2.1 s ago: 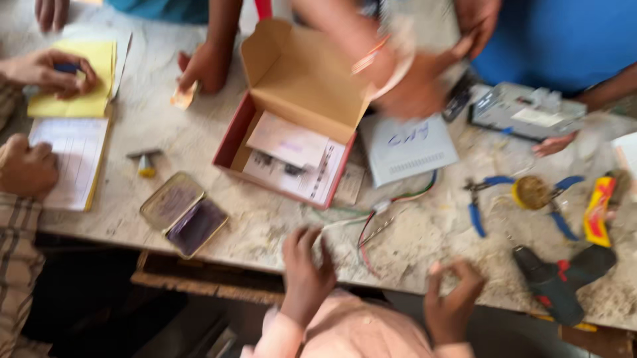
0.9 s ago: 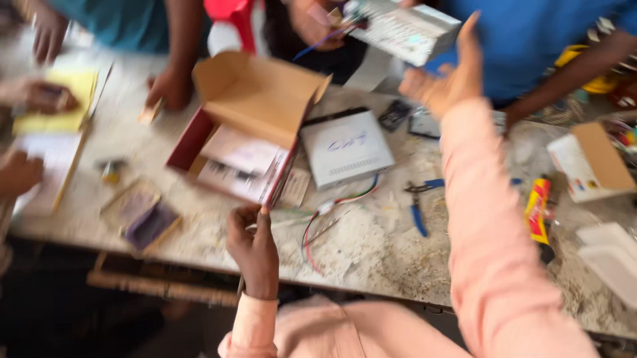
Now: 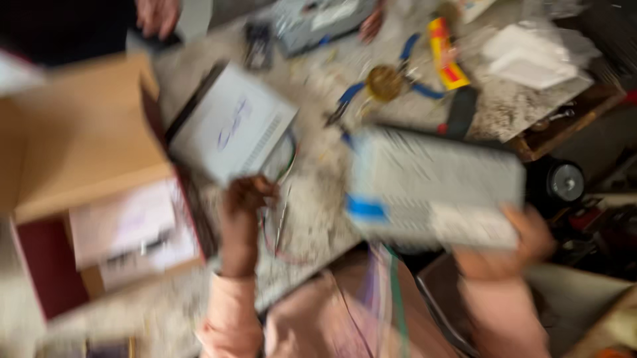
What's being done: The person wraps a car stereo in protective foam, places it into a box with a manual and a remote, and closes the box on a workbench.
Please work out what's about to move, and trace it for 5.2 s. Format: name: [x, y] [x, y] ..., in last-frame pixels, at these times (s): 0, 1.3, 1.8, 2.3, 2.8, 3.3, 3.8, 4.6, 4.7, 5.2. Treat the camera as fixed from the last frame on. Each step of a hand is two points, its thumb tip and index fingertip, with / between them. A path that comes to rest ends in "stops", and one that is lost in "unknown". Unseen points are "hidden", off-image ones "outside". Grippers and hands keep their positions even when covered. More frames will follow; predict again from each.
silver car stereo with black faceplate and wires: [436, 189] [513, 72] [378, 165] [334, 166] [346, 175] [453, 141] [453, 141] [364, 190] [359, 195] [328, 222]
white foam end cap: [527, 62] [360, 191] [319, 208] [309, 190] [316, 184] [367, 179] [453, 171] [346, 216] [340, 218] [313, 243]
white foam end cap: [532, 42] [532, 42] [532, 42] [532, 42] [532, 42] [532, 42] [551, 79] [381, 180] [376, 189] [341, 223]
left hand: [259, 185]/[261, 177] [325, 214]/[306, 196] [295, 221]/[275, 206] [313, 186]/[289, 188] [316, 192]/[294, 191] [317, 241]/[311, 247] [520, 191]/[496, 184] [334, 239]/[318, 243] [296, 262]/[285, 267] [278, 256]/[271, 258]
right hand: [491, 217]/[501, 187] [569, 87]/[528, 60] [407, 151]/[384, 113] [364, 159]/[343, 128] [371, 168]/[345, 129] [490, 78]/[489, 67] [538, 88]/[518, 82] [373, 173]/[347, 120] [370, 176]/[347, 126] [348, 200]/[319, 151]

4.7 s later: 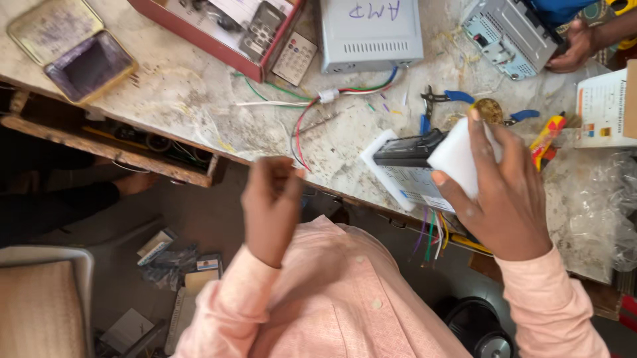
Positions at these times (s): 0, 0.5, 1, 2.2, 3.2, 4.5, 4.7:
silver car stereo with black faceplate and wires: [418, 171] [378, 153] [388, 161] [400, 153] [393, 142] outside outside
white foam end cap: [382, 169] [347, 153] [365, 160] [366, 143] [364, 132] outside outside
white foam end cap: [460, 157] [418, 145] [419, 150] [440, 151] [426, 151] outside outside
red cardboard box with brown lid: [224, 25] [224, 25] outside outside [208, 4] [246, 11] [246, 11]
left hand: [303, 171]/[291, 165] [300, 148]/[293, 145] outside [252, 26]/outside [268, 100]/[266, 84] outside outside
right hand: [435, 177]/[475, 115] [405, 164]/[435, 103] [394, 161]/[434, 97] [424, 178]/[453, 112] [410, 176]/[439, 117] outside outside

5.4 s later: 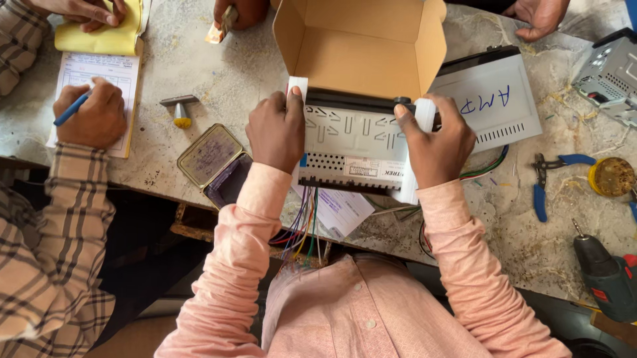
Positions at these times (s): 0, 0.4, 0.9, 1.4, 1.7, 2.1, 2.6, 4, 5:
white foam end cap: [297, 124] [299, 96] [289, 149] stops
white foam end cap: [418, 149] [401, 148] [397, 159] [397, 159] [397, 159] [397, 159] [397, 159] [397, 159] hidden
white warranty card: [340, 210] [340, 210] [340, 210] [340, 210] [340, 210] [340, 210] [340, 210] [376, 161] [340, 161]
left hand: [296, 91]/[292, 113] [297, 103]/[295, 86] [297, 207]/[301, 185] [325, 186]/[323, 183] [329, 183]/[338, 180] [335, 211]/[339, 203] [338, 203]/[342, 191] [343, 204]/[344, 192] [341, 206]/[361, 185]
right hand: [400, 110]/[423, 100] [403, 95]/[420, 95] [333, 225]/[343, 188] [337, 192]/[336, 178] [359, 195]/[353, 191] [365, 215]/[369, 210] [382, 258]/[380, 247] [416, 158]/[417, 147] [372, 149]/[395, 120]

